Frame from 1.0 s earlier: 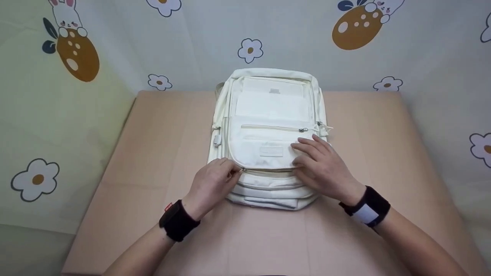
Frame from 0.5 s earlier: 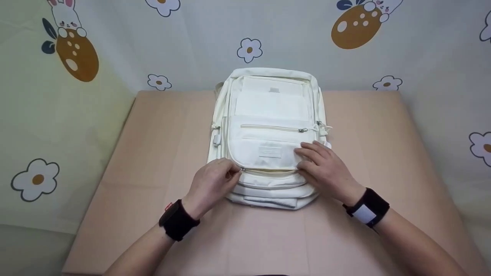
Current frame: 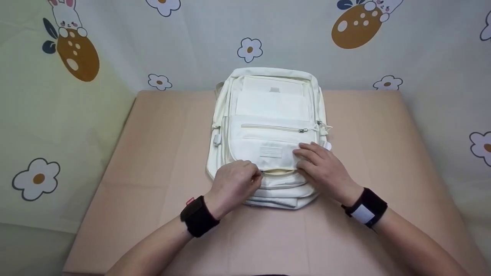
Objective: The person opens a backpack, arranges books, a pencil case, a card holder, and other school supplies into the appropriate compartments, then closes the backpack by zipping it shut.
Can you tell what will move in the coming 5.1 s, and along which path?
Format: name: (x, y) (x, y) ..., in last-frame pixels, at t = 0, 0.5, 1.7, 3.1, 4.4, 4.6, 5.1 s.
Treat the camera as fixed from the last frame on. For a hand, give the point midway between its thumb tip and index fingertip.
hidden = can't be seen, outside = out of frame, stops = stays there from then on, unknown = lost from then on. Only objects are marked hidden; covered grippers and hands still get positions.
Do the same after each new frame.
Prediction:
backpack front pocket zipper pull: (260, 174) (274, 174) (273, 175) (307, 168) (319, 143) (319, 142) (317, 135)
left hand: (255, 178) (269, 177) (247, 169) (280, 172) (282, 167) stops
right hand: (296, 170) (296, 170) (274, 176) (310, 172) (318, 145) (318, 144) (317, 136)

